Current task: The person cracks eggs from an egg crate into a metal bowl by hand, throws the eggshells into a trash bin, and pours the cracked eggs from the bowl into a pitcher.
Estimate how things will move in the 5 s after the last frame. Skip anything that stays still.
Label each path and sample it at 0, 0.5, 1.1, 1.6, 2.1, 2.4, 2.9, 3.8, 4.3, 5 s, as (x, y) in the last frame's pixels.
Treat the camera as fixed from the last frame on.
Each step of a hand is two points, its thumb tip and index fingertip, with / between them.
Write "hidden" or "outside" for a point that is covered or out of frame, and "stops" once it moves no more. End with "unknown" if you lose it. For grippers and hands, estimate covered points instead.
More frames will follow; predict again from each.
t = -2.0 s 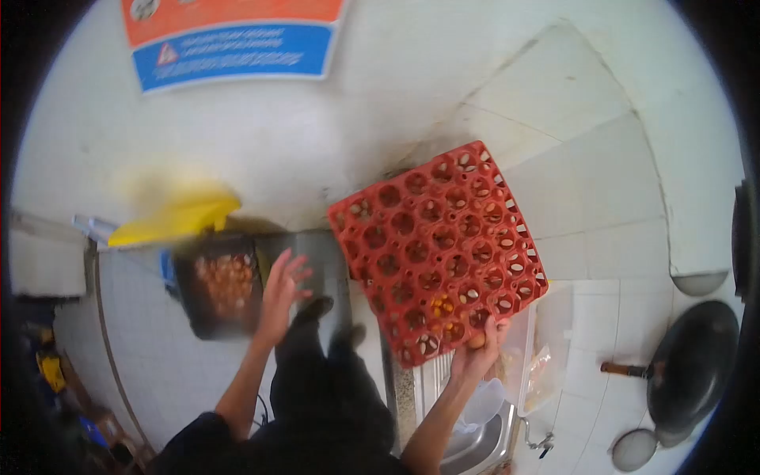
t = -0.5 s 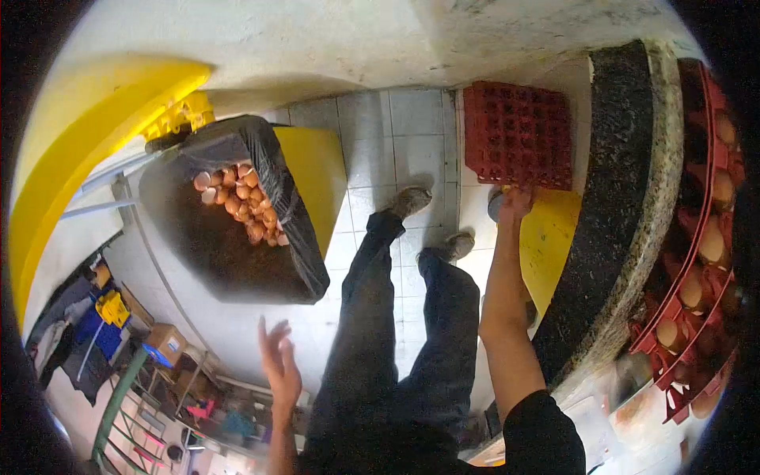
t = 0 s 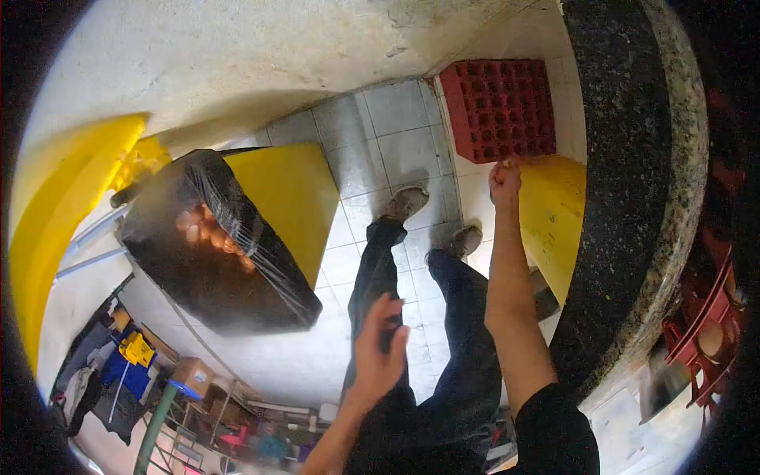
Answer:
brown egg: hidden hidden outside hidden (678, 419) hidden hidden outside hidden hidden
right hand: (515, 161)/(508, 157) (428, 407)/(430, 388) unknown

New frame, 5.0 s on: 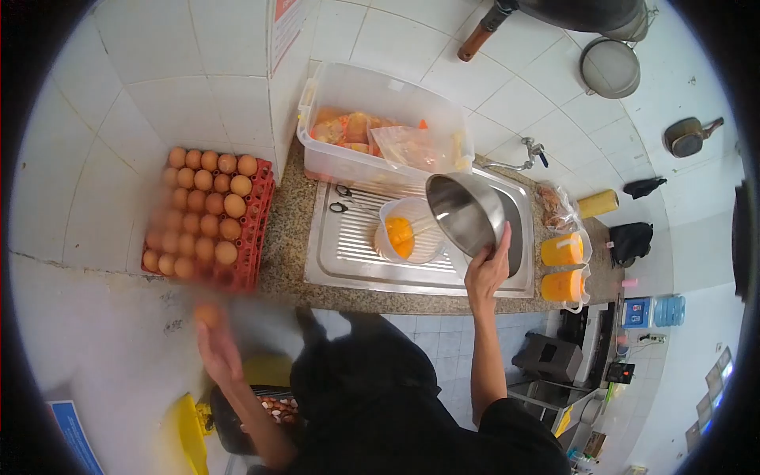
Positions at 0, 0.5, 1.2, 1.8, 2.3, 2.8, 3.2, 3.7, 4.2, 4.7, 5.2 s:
metal bowl: (465, 214) (322, 251) (299, 267) stops
brown egg: hidden hidden (361, 279) (311, 268) hidden hidden hidden hidden hidden (307, 279) hidden
brown egg: (209, 316) (229, 303) (287, 258) (297, 254) (305, 248) (307, 245) (305, 247) (284, 273) hidden hidden hidden
brown egg: (226, 252) (226, 252) (226, 252) (226, 252) (226, 252) (226, 252) (226, 252) (226, 252) (224, 252) (288, 275) (298, 263)
left hand: (198, 324)/(199, 301) (203, 306)/(218, 288) (259, 251)/(279, 244) (287, 246)/(290, 241) (298, 260)/(297, 242) (300, 262)/(299, 239) (289, 260)/(288, 237) (255, 266)/(266, 259) (231, 429)/(237, 423) (262, 273)/(286, 261) (280, 256)/(291, 250)
right hand: (490, 245)/(510, 224) (353, 275)/(352, 275) (361, 257)/(353, 258) (307, 246)/(304, 243) (305, 252)/(304, 239) (305, 252)/(307, 234) (316, 254)/(312, 231) (272, 283)/(272, 252) (219, 269)/(221, 238) (287, 280)/(291, 263) (307, 250)/(307, 242)

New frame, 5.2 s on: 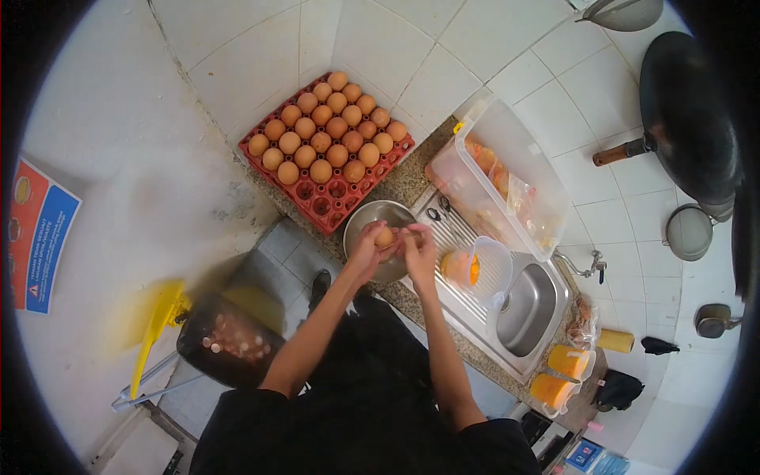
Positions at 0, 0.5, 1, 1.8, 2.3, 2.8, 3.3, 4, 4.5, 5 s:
brown egg: (384, 237) (385, 229) (397, 232) (262, 258) hidden hidden hidden hidden hidden hidden
brown egg: (321, 171) (321, 171) (321, 171) (321, 171) (326, 171) (368, 223) (380, 228) (384, 222) (387, 223) (391, 225)
left hand: (378, 222)/(388, 224) (387, 230)/(388, 219) (387, 233)/(399, 219) (246, 252)/(255, 251) (242, 303)/(235, 298) (349, 202)/(372, 204) (374, 210)/(382, 210) (386, 221)/(391, 212) (388, 224)/(388, 215) (389, 230)/(390, 215)
right hand: (408, 232)/(411, 226) (391, 234)/(388, 225) (398, 250)/(406, 221) (351, 200)/(364, 181) (317, 184)/(334, 160) (399, 223)/(407, 214) (407, 223)/(409, 218) (396, 223)/(387, 217) (394, 223)/(388, 215) (397, 230)/(390, 218)

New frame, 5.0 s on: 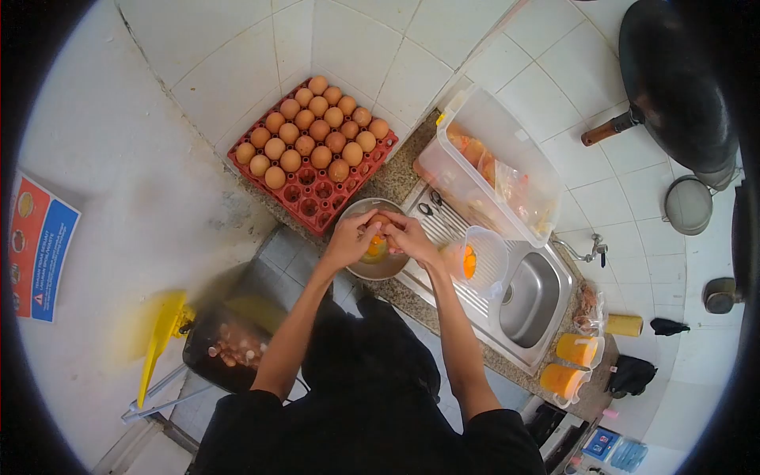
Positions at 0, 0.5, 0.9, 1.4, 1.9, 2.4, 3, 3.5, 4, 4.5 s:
brown egg: (379, 221) (381, 223) (383, 223) (382, 225) (384, 223) (382, 216) (383, 220) (382, 224) (380, 216) (206, 353)
left hand: (376, 226)/(377, 211) (376, 228)/(379, 213) (375, 231)/(376, 213) (375, 224)/(375, 213) (375, 222)/(376, 212) (374, 220)/(374, 206) (376, 229)/(378, 209) (370, 232)/(378, 212) (351, 216)/(357, 201) (202, 369)/(200, 371)
right hand: (385, 225)/(378, 214) (383, 224)/(377, 221) (380, 227)/(387, 216) (384, 225)/(383, 219) (389, 226)/(389, 218) (388, 220)/(386, 209) (382, 224)/(380, 213) (390, 230)/(385, 220) (399, 227)/(398, 205) (213, 355)/(211, 342)

